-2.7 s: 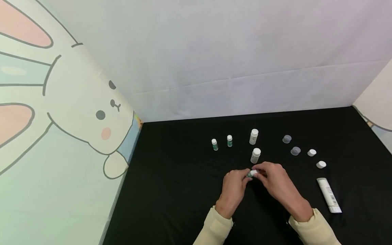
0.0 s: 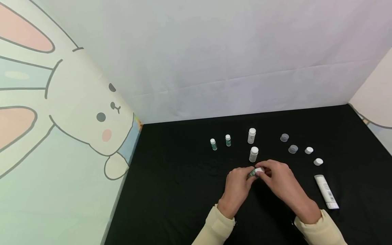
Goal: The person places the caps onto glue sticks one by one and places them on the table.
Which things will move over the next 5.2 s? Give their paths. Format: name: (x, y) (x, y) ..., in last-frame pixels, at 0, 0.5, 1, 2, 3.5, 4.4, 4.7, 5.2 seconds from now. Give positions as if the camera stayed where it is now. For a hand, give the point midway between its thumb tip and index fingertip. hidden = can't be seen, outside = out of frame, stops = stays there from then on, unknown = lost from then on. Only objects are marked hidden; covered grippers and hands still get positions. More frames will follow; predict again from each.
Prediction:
small green glue stick: (253, 174) (258, 176) (267, 177) (289, 184) (304, 192) (306, 196) stops
small white cap: (259, 170) (266, 171) (276, 170) (291, 173) (300, 177) stops
left hand: (260, 178) (266, 179) (274, 178) (294, 188) (307, 199) (308, 198) (307, 199) (303, 198)
right hand: (258, 172) (264, 172) (274, 171) (290, 173) (301, 180) stops

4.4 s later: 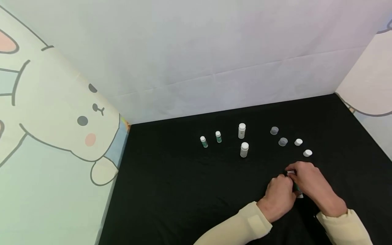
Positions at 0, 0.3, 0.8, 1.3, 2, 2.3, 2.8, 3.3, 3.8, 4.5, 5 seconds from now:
left hand: (300, 192) (298, 193) (295, 192) (285, 184) (269, 170) (260, 167) (247, 159) (241, 152) (243, 149) (245, 147) (246, 147)
right hand: (290, 175) (290, 175) (290, 174) (296, 170) (299, 164) (300, 162) (304, 159) (307, 156) (315, 150) stops

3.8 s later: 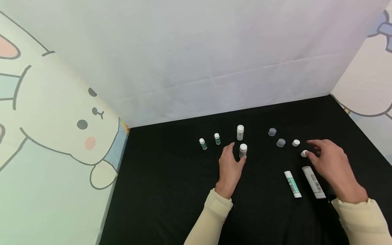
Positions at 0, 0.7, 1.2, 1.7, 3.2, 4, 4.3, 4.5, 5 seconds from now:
small white cap: (304, 154) (304, 154) (304, 154) (305, 153) (305, 155) (297, 152) (291, 151) (287, 151) (279, 152)
left hand: (242, 150) (244, 148) (245, 148) (247, 150) (246, 153) (245, 154) (245, 155) (245, 156) (244, 159)
right hand: (312, 150) (314, 151) (311, 152) (309, 154) (311, 154) (302, 152) (296, 152) (292, 151) (283, 152)

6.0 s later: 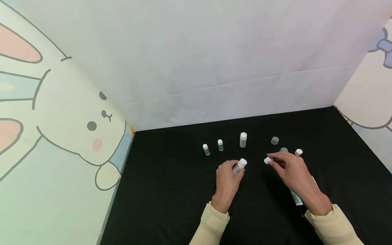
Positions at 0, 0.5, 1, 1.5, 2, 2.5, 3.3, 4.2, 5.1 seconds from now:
small white cap: (268, 161) (262, 161) (257, 164) (257, 163) (274, 162) (289, 166) stops
clear plastic cap: (284, 150) (284, 150) (284, 150) (284, 150) (284, 150) (284, 150) (284, 150) (283, 151) (274, 152)
right hand: (271, 161) (266, 162) (261, 164) (261, 164) (276, 163) (292, 166) (288, 154) (286, 151) (277, 153)

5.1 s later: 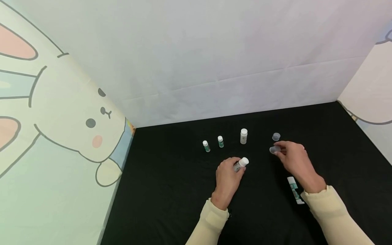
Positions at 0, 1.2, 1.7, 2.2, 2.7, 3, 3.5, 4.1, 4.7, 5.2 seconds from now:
large white glue stick: (241, 164) (241, 165) (240, 165) (240, 165) (240, 165) (241, 166) (242, 168) (244, 169) (250, 170) (265, 176)
clear plastic cap: (275, 150) (258, 156) (255, 158) (251, 160) (250, 161) (249, 162) (249, 164) (250, 165) (256, 167) (272, 170)
left hand: (245, 166) (245, 167) (245, 167) (244, 167) (245, 168) (246, 169) (249, 169) (251, 170) (258, 172) (276, 177)
right hand: (278, 150) (261, 157) (257, 159) (254, 161) (253, 163) (253, 164) (251, 165) (252, 167) (257, 168) (273, 169)

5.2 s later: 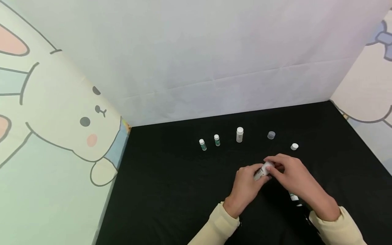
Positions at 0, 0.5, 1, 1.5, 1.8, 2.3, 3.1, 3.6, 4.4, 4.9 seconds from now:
large white glue stick: (261, 174) (278, 183) (289, 198) (299, 213) (302, 222) (302, 224) (301, 223) stops
clear plastic cap: (268, 167) (284, 175) (293, 185) (298, 198) (298, 205) (296, 209) (294, 206) stops
left hand: (271, 174) (285, 184) (297, 199) (306, 217) (308, 228) (303, 230) (301, 232) (296, 227) (252, 161) (237, 147)
right hand: (268, 166) (283, 173) (292, 185) (297, 200) (300, 207) (297, 207) (297, 206) (299, 197) (299, 163) (294, 160)

